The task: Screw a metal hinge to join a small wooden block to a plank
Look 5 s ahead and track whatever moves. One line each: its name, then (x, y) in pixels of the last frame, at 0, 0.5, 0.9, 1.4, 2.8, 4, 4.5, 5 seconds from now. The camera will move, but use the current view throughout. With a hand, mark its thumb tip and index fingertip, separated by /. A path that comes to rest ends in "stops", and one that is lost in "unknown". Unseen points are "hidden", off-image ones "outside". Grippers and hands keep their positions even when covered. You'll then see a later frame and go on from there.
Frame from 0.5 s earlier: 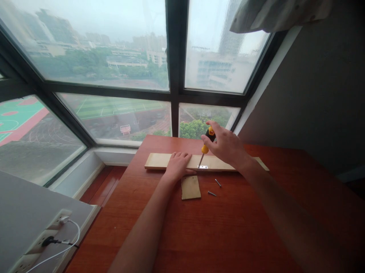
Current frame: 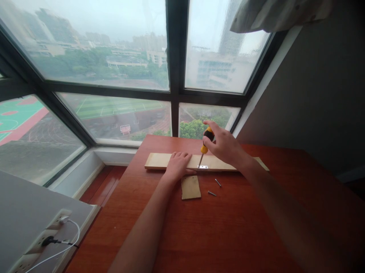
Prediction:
yellow and black screwdriver: (205, 146) (205, 146) (205, 148) (209, 148) (220, 146) (208, 146) stops
right hand: (204, 137)/(203, 124) (204, 138)/(202, 126) (202, 141)/(205, 134) (207, 139)/(210, 132) (220, 133)/(226, 136) (205, 137)/(208, 132) (205, 137)/(209, 132) (207, 136)/(204, 127)

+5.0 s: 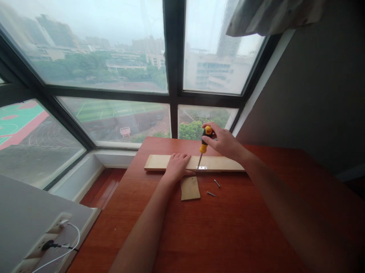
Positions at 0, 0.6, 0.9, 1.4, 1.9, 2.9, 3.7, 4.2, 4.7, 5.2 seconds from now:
yellow and black screwdriver: (204, 146) (204, 146) (204, 147) (203, 148) (202, 149) (204, 146) (221, 163) (227, 172) (228, 174) (231, 176)
left hand: (195, 174)/(192, 158) (195, 175)/(192, 158) (195, 175)/(193, 158) (195, 174)/(193, 158) (195, 174)/(192, 158) (195, 174)/(192, 158) (195, 174)/(192, 157) (194, 173)/(192, 157) (192, 170)/(193, 157) (187, 182)/(186, 174)
right hand: (205, 137)/(202, 129) (202, 138)/(205, 130) (203, 137)/(204, 130) (199, 138)/(202, 132) (196, 139)/(206, 134) (199, 134)/(209, 132) (232, 167)/(228, 165) (220, 174)/(221, 178) (224, 176)/(222, 175) (230, 178)/(231, 179)

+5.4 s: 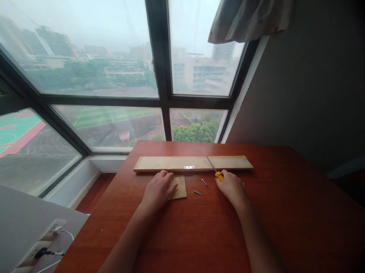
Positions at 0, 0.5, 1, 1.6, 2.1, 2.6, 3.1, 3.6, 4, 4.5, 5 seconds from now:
small wooden block: (177, 187) (178, 188) (178, 188) (180, 184) (187, 184) (184, 187) (182, 185) (192, 180) stops
silver screw: (197, 193) (197, 193) (197, 193) (198, 185) (196, 167) (195, 170) (195, 174) (195, 170) (195, 168) (186, 171) (184, 171)
left hand: (175, 184)/(174, 177) (177, 190)/(173, 180) (177, 194)/(172, 183) (177, 183)/(176, 170) (185, 183)/(181, 183) (184, 181)/(182, 182) (183, 181)/(181, 181) (191, 179)/(192, 176) stops
right hand: (218, 178)/(221, 178) (215, 179)/(221, 178) (207, 177)/(208, 171) (200, 186)/(199, 186) (199, 167)/(198, 169) (198, 171)/(198, 173) (198, 170)/(197, 172) (198, 170)/(197, 173) (198, 169)/(196, 169) (189, 170)/(187, 171) (187, 170)/(186, 171)

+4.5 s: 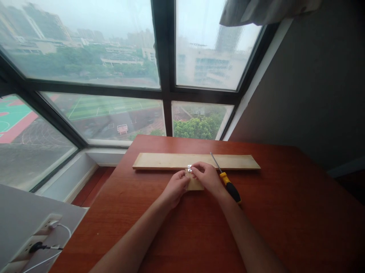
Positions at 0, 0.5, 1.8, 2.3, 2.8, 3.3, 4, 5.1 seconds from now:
right hand: (192, 168)/(190, 170) (190, 169)/(189, 169) (213, 177)/(209, 178) (215, 182)/(215, 182) (210, 174)/(207, 174) (203, 168)/(200, 168) (200, 179)/(197, 180) (198, 166)/(199, 168)

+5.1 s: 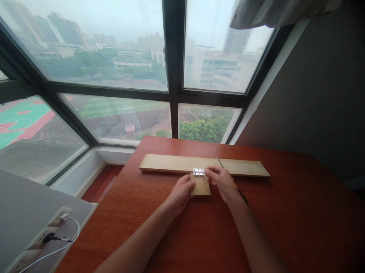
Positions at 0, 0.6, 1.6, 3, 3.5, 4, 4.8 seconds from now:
yellow and black screwdriver: (233, 180) (233, 180) (235, 148) (212, 160) (215, 160) (217, 160) (219, 158)
right hand: (204, 170)/(204, 172) (209, 170)/(208, 172) (240, 150)/(242, 143) (214, 153)/(217, 148) (216, 153)/(220, 149) (218, 151)/(224, 147) (223, 148)/(227, 143)

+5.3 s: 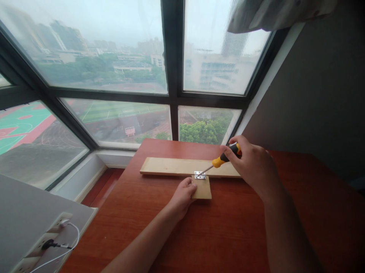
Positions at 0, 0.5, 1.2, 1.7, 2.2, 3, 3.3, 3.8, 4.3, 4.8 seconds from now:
right hand: (225, 148)/(230, 145) (227, 150)/(230, 149) (227, 154)/(225, 147) (225, 151)/(226, 146) (225, 149)/(228, 144) (226, 153)/(223, 144) (226, 153)/(223, 145) (225, 154)/(221, 144) (228, 154)/(226, 143) (227, 155)/(223, 142)

